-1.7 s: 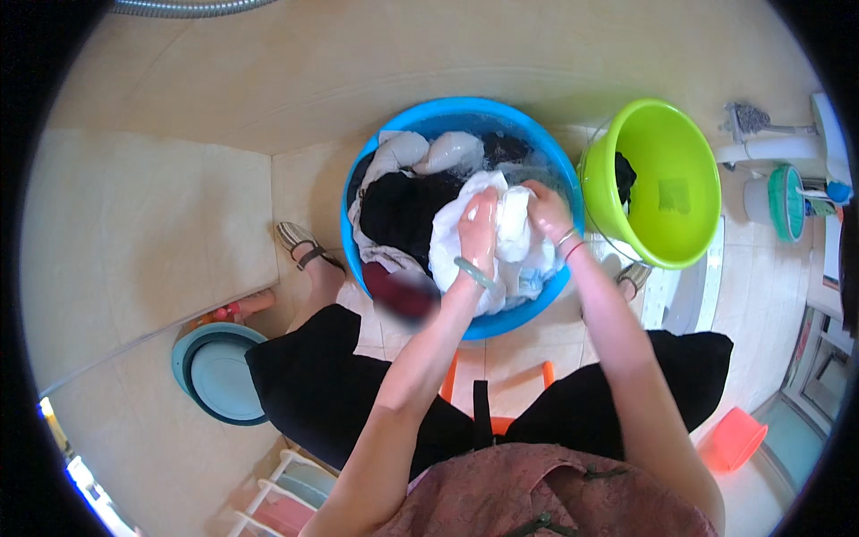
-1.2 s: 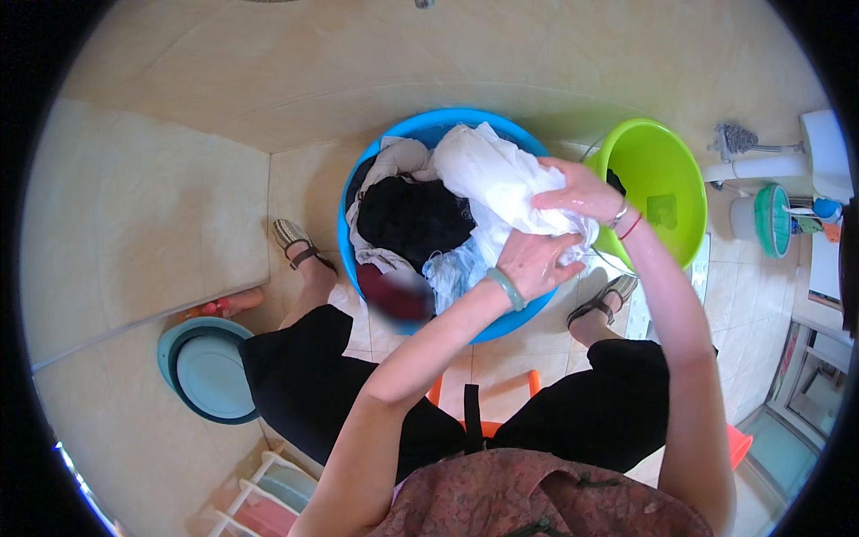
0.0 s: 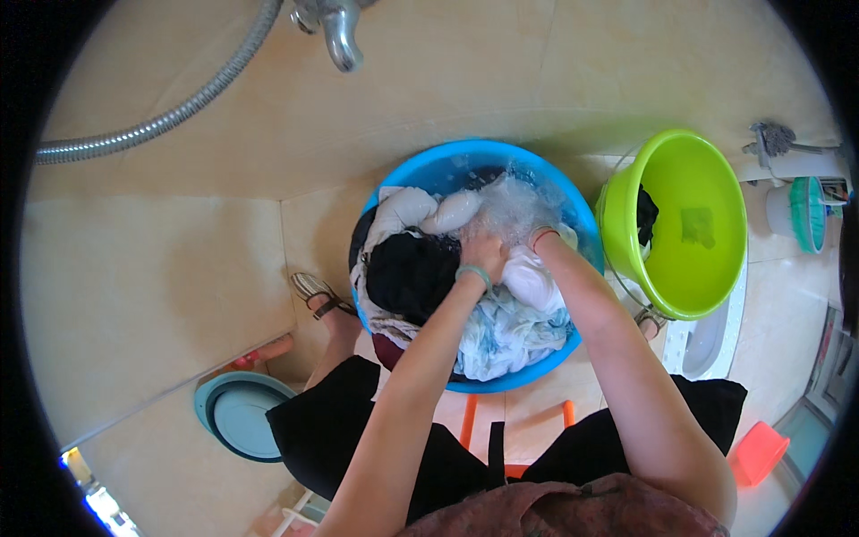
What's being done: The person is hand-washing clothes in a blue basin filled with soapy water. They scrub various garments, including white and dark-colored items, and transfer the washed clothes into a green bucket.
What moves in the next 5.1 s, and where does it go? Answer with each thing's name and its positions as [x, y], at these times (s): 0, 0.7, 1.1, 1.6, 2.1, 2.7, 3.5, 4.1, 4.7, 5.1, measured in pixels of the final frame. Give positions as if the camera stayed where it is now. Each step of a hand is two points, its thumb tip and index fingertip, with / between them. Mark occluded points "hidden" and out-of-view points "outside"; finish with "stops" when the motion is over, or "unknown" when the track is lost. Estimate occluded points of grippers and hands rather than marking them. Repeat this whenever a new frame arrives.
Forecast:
white garment: [529, 273] [480, 265] [492, 282] [516, 287] [517, 277] [517, 275] [506, 276] [508, 294] [472, 267] [454, 272]
left hand: [505, 245]/[508, 226] [456, 215]/[494, 203] [469, 242]/[496, 230] [475, 264]/[472, 246] [498, 243]/[463, 217] [488, 240]/[466, 215] [472, 256]/[491, 244] [481, 269]/[479, 252] [407, 249]/[398, 209] [347, 255]/[391, 223]
right hand: [506, 209]/[505, 197] [495, 343]/[465, 332] [455, 328]/[463, 310] [518, 240]/[526, 237] [516, 265]/[512, 220] [520, 230]/[516, 219] [447, 341]/[436, 313] [511, 248]/[517, 245] [513, 327]/[543, 252] [509, 282]/[517, 250]

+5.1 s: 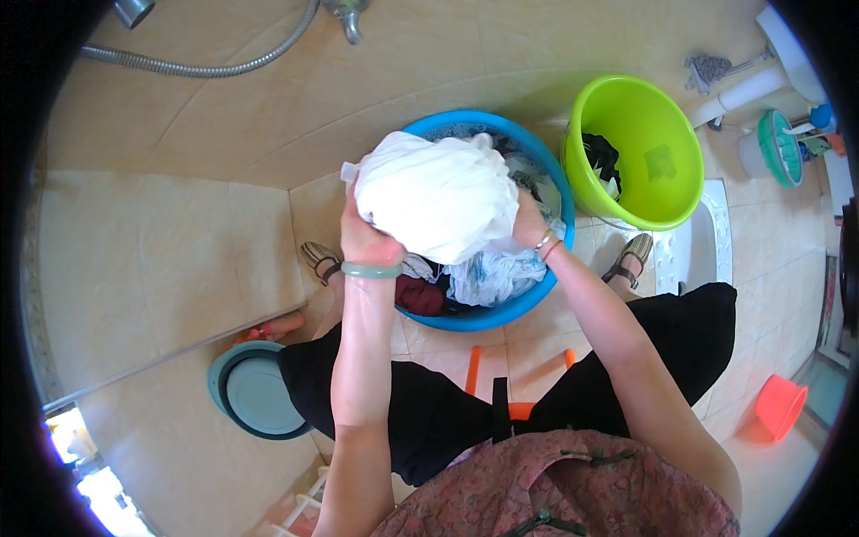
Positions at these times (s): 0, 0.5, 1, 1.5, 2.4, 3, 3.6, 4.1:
white garment: [438, 196] [504, 179] [490, 174] [462, 205] [476, 229] [473, 197] [462, 251] [491, 247]
left hand: [353, 171]/[386, 150] [474, 240]/[447, 218] [532, 245]/[438, 151] [452, 193]/[443, 170] [517, 217]/[499, 167] [512, 202]/[494, 185] [434, 231]/[467, 218] [467, 237]/[488, 221]
right hand: [488, 213]/[491, 187] [543, 157]/[530, 118] [509, 141]/[504, 113] [489, 172]/[498, 120] [450, 170]/[441, 147] [465, 145]/[475, 142] [456, 305]/[454, 286] [545, 184]/[506, 177]

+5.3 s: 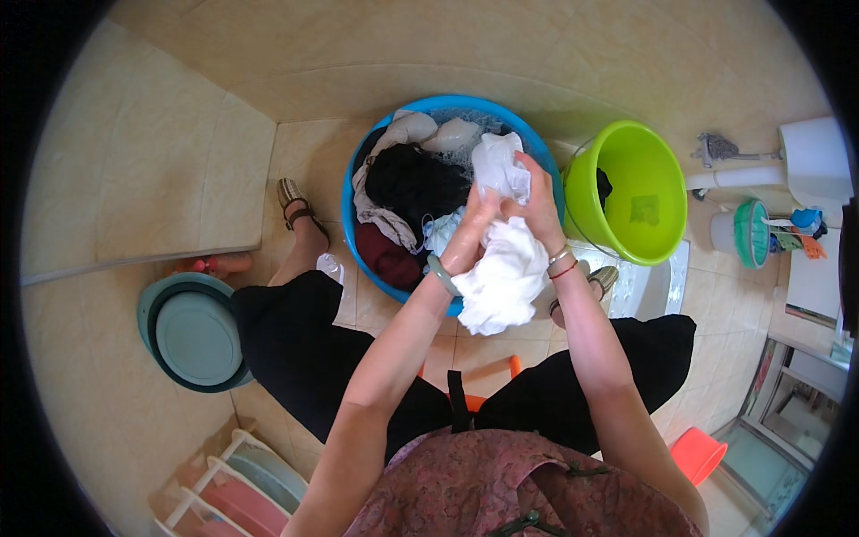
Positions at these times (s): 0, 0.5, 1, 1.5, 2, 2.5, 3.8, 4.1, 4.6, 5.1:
white garment: [502, 255] [491, 263] [476, 264] [477, 277] [485, 277] [488, 232] [599, 182] [644, 186] [613, 197] [613, 197]
light blue patterned garment: hidden hidden hidden hidden hidden hidden [511, 211] [511, 211] [524, 214] [493, 208]
left hand: [498, 202]/[496, 177] [509, 207]/[522, 198] [495, 202]/[523, 204] [499, 207]/[508, 205] [506, 209]/[508, 211] [483, 172]/[481, 166] [596, 160]/[576, 151] [641, 168]/[611, 148] [495, 203]/[499, 187] [459, 203]/[468, 188]
right hand: [496, 199]/[517, 155] [562, 171]/[545, 150] [559, 168]/[515, 135] [489, 183]/[491, 176] [494, 171]/[491, 177] [517, 172]/[526, 146] [658, 206]/[650, 188] [684, 208]/[686, 208] [521, 208]/[527, 194] [504, 212]/[507, 212]

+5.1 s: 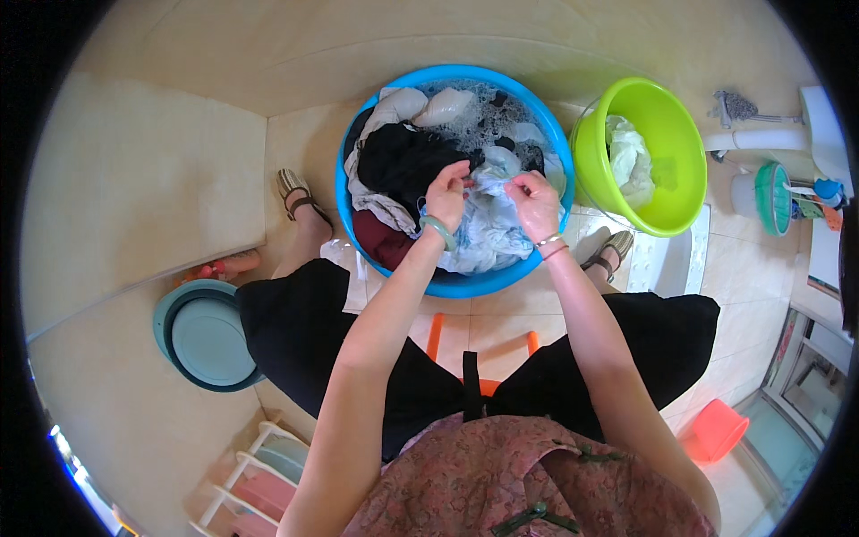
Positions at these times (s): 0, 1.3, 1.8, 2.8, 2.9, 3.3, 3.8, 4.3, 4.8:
light blue patterned garment: [491, 185] [483, 131] [474, 159] [508, 132] [506, 134] [489, 148] [469, 133] [475, 130] [503, 134]
left hand: [461, 179]/[469, 162] [474, 152]/[464, 127] [464, 162]/[459, 140] [457, 134]/[481, 134] [456, 138]/[478, 136] [447, 145]/[459, 143] [453, 147]/[449, 140] [457, 128]/[467, 132] [459, 121]/[478, 121]
right hand: [509, 185]/[512, 185] [504, 143]/[509, 118] [465, 162]/[470, 150] [439, 176]/[452, 167] [446, 161]/[457, 157] [496, 134]/[499, 136] [473, 162]/[480, 136] [471, 157]/[473, 150] [426, 192]/[438, 184]

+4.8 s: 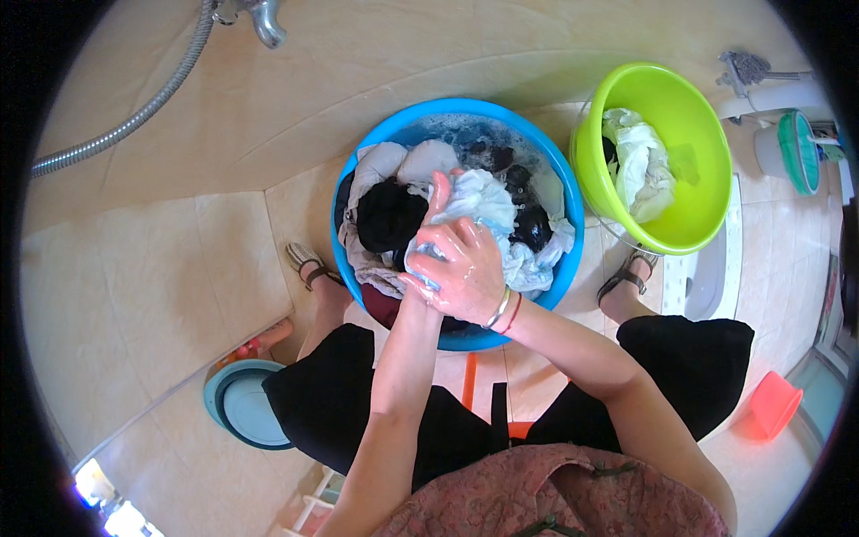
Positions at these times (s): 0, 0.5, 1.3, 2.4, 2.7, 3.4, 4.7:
light blue patterned garment: [472, 209] [472, 224] [473, 205] [475, 226] [463, 232] [490, 215] [437, 202]
left hand: [437, 178]/[458, 170] [443, 197]/[452, 195] [460, 190]/[443, 181] [448, 203]/[466, 202] [438, 217]/[450, 220] [435, 267]/[424, 236] [444, 238]/[433, 222]
right hand: [414, 276]/[422, 267] [476, 188]/[478, 190] [474, 199]/[475, 180] [414, 287]/[431, 279] [428, 259]/[441, 260] [560, 171]/[542, 173] [476, 240]/[480, 206]

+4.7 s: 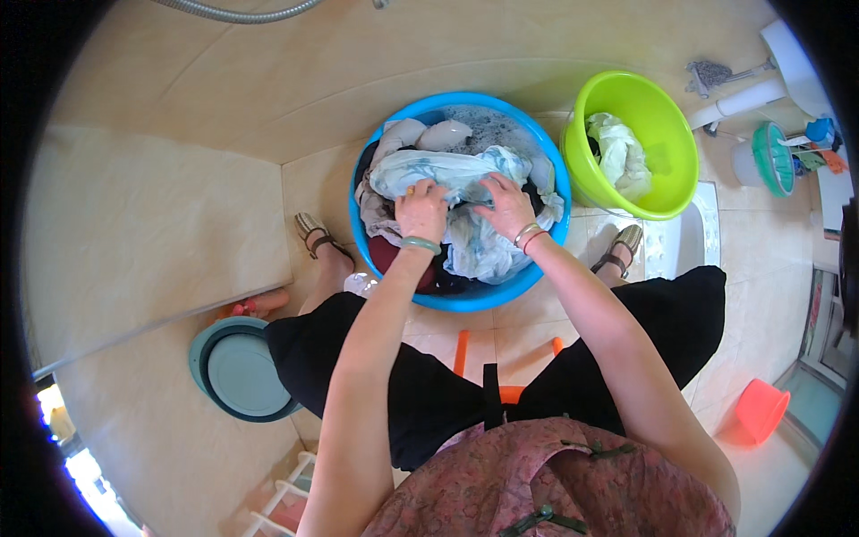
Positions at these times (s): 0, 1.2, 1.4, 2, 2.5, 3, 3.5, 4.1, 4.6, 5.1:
light blue patterned garment: [450, 172] [476, 158] [472, 153] [501, 158] [491, 172] [479, 181] [490, 168] [488, 198] [501, 209] [512, 241]
left hand: [453, 201]/[445, 186] [463, 92]/[460, 87] [419, 92]/[420, 89] [504, 163]/[472, 96] [494, 211]/[483, 167] [501, 219]/[500, 186] [493, 207]/[480, 185] [469, 171]/[490, 171] [474, 208]/[498, 191] [483, 236]/[512, 229]
right hand: [479, 210]/[484, 181] [528, 152]/[538, 137] [541, 152]/[545, 137] [522, 136]/[509, 103] [493, 191]/[484, 167] [491, 178]/[492, 177] [511, 138]/[509, 128] [506, 208]/[490, 202] [524, 172]/[501, 176] [497, 200]/[489, 179]

